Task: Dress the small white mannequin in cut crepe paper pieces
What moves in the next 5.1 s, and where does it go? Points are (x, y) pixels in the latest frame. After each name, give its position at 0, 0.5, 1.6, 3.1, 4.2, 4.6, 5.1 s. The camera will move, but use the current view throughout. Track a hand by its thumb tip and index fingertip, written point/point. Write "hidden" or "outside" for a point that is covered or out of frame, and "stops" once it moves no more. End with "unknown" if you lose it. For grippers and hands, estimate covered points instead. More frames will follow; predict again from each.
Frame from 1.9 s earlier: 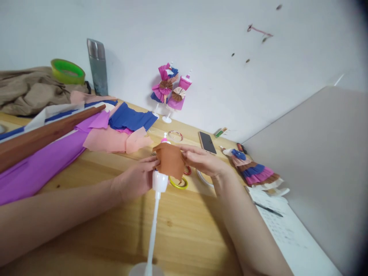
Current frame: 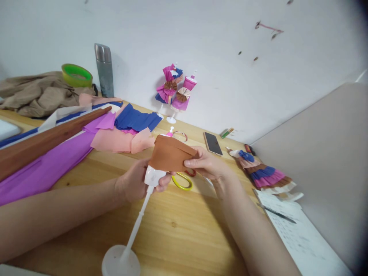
small white mannequin on a stand: (151, 186) (158, 185) (163, 184) (174, 189) stops
brown crepe paper piece: (172, 155) (173, 153) (173, 153) (195, 155) (172, 159) stops
left hand: (166, 159)/(174, 175) (158, 142)/(172, 158) (163, 153)/(175, 165) (160, 165)/(150, 176) (164, 154)/(155, 156) stops
right hand: (183, 166)/(173, 159) (184, 164)/(177, 158) (188, 165)/(180, 160) (211, 162)/(200, 156) (195, 165)/(184, 160) (187, 160)/(188, 159) (184, 152)/(187, 157)

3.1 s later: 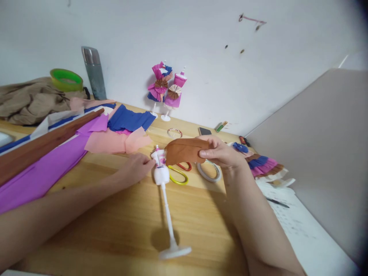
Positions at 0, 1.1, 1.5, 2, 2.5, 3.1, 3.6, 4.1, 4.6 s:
brown crepe paper piece: (186, 150) (165, 156) (164, 157) (165, 158) (165, 159) (162, 167) (164, 166) (175, 162) (160, 168)
left hand: (155, 163)/(145, 174) (157, 152)/(149, 154) (156, 153)/(149, 154) (156, 154)/(151, 154) (155, 151)/(149, 156) (157, 159)/(155, 162) (154, 163)/(153, 164) (152, 164)/(153, 164) (156, 162)/(156, 165)
right hand: (201, 156)/(191, 150) (187, 160)/(177, 156) (180, 156)/(181, 155) (177, 148)/(181, 153) (178, 149)/(182, 154) (171, 153)/(178, 159) (174, 152)/(182, 158) (188, 148)/(193, 153) (169, 153)/(175, 159)

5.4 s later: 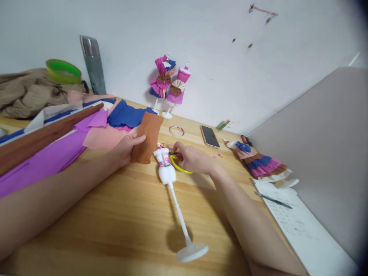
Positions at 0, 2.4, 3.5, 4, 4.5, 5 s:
brown crepe paper piece: (147, 138) (137, 132) stops
scissors with yellow and red handles: (174, 156) hidden (173, 150) (175, 150) (175, 148) (173, 151)
left hand: (151, 137)/(152, 135) (143, 127)/(143, 121) stops

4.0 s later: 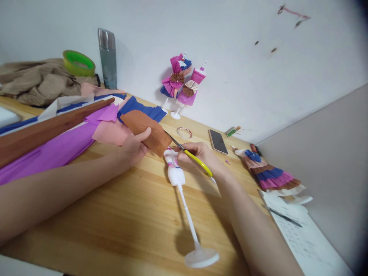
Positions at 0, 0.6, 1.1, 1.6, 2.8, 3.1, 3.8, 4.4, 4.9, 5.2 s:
brown crepe paper piece: (147, 131) (147, 131) (146, 132) (146, 132) (162, 146) (161, 146) (159, 146) (156, 144) stops
scissors with yellow and red handles: (186, 152) (188, 150) (185, 153) (185, 153) (194, 142) (197, 142) (192, 145) (198, 140) (198, 145) (198, 149)
right hand: (174, 160)/(177, 161) (181, 153)/(180, 159) (175, 159)/(178, 161) (172, 160)/(179, 161) (179, 151)/(182, 144) (184, 153)/(184, 145) (181, 154)/(181, 146) (186, 143)/(186, 142) (195, 146)/(184, 150) (193, 151)/(187, 155)

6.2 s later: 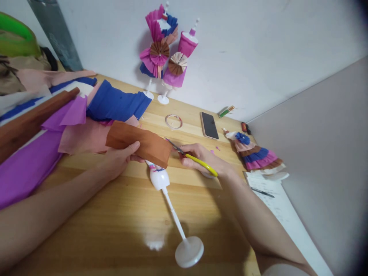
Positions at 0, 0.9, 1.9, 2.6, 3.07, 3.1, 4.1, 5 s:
left hand: (143, 143)/(141, 139) (143, 144)/(142, 131) (143, 143)/(143, 136) (142, 143)/(143, 136) (143, 142)/(142, 132) (143, 142)/(142, 132) (143, 143)/(144, 138) (144, 144)/(144, 134)

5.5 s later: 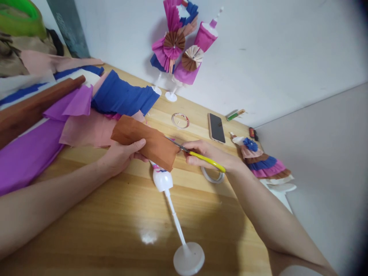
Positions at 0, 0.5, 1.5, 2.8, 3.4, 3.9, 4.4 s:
right hand: (185, 161)/(185, 163) (183, 161)/(187, 162) (184, 161)/(186, 161) (182, 163)/(182, 160) (186, 161)/(191, 162) (179, 159)/(182, 161) (177, 157)/(180, 160)

